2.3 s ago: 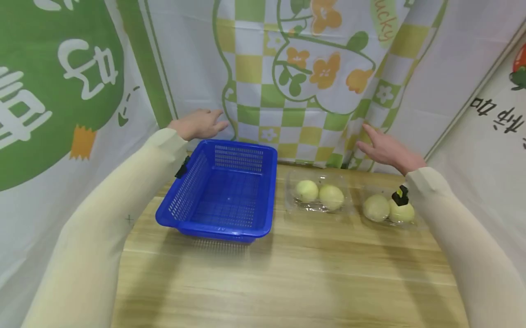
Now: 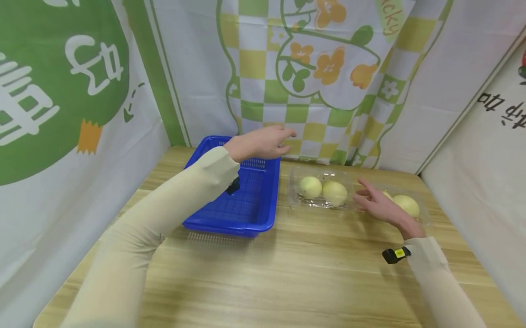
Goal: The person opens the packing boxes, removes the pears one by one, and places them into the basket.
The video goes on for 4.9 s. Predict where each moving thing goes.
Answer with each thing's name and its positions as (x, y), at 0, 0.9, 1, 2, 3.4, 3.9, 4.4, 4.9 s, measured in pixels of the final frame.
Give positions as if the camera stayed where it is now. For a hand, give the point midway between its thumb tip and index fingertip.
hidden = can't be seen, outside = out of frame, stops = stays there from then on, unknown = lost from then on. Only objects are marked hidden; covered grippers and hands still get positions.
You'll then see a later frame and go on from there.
left hand: (287, 143) (307, 169) (309, 169) (318, 183) (322, 199) (324, 198) (322, 199) (322, 202)
right hand: (346, 186) (339, 192) (339, 192) (337, 196) stops

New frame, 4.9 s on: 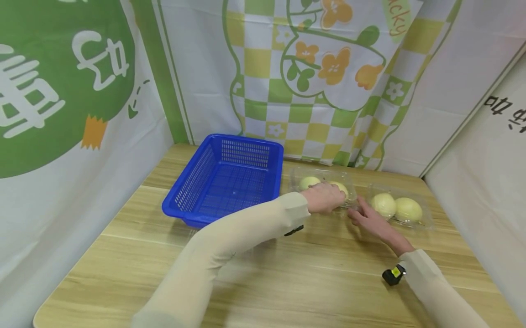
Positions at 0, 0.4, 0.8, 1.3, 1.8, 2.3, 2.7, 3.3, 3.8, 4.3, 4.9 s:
left hand: (324, 203) (323, 204) (324, 202) (327, 193) (330, 179) (329, 174) (328, 170) (331, 163) (330, 153) (323, 146) (310, 144)
right hand: (340, 200) (339, 201) (341, 201) (345, 202) (346, 202) (345, 203) (345, 200) (347, 211) (348, 214) (351, 216) (351, 217)

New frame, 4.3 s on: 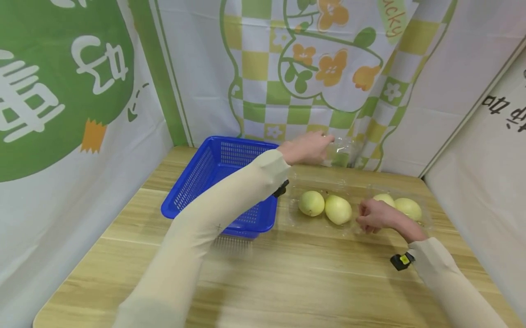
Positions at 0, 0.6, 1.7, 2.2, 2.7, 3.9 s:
left hand: (321, 146) (308, 145) (286, 150) (262, 148) (232, 155) (183, 157)
right hand: (350, 217) (351, 218) (348, 215) (347, 206) (335, 195) (320, 204)

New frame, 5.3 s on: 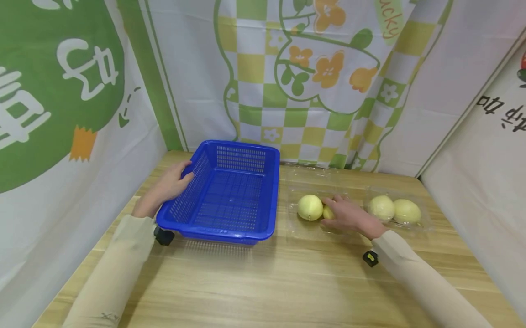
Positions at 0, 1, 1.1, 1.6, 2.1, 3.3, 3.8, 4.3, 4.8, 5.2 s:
yellow pear: (334, 214) (336, 212) (337, 210) (341, 204) (338, 192) (300, 170) (279, 165) (260, 159) (239, 157) (225, 160)
right hand: (313, 210) (314, 206) (315, 205) (320, 199) (317, 188) (280, 168) (259, 164) (242, 159) (220, 156) (205, 158)

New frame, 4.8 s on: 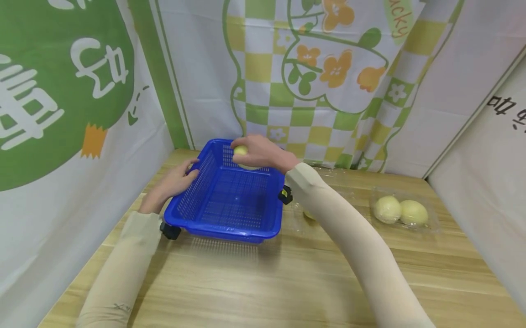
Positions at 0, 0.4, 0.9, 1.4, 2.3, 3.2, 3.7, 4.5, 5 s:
yellow pear: (246, 156) (232, 159) (232, 166) (227, 175) (228, 183) (225, 186) stops
right hand: (227, 154) (212, 156) (212, 161) (209, 170) (210, 177) (214, 172) (218, 164) (229, 151) (239, 155)

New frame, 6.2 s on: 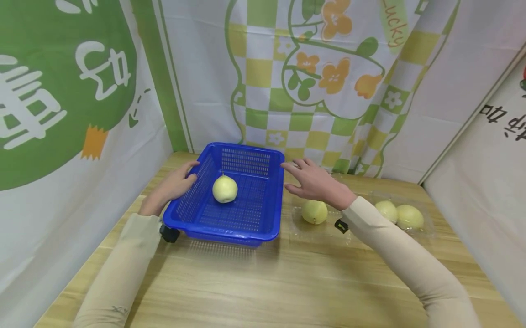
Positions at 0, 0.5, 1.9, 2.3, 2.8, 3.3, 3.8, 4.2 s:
yellow pear: (314, 211) (314, 211) (314, 212) (313, 212) (313, 212) (313, 212) (318, 206) (317, 197)
right hand: (276, 175) (289, 186) (294, 209) (294, 210) (294, 210) (294, 212) (297, 204) (296, 196)

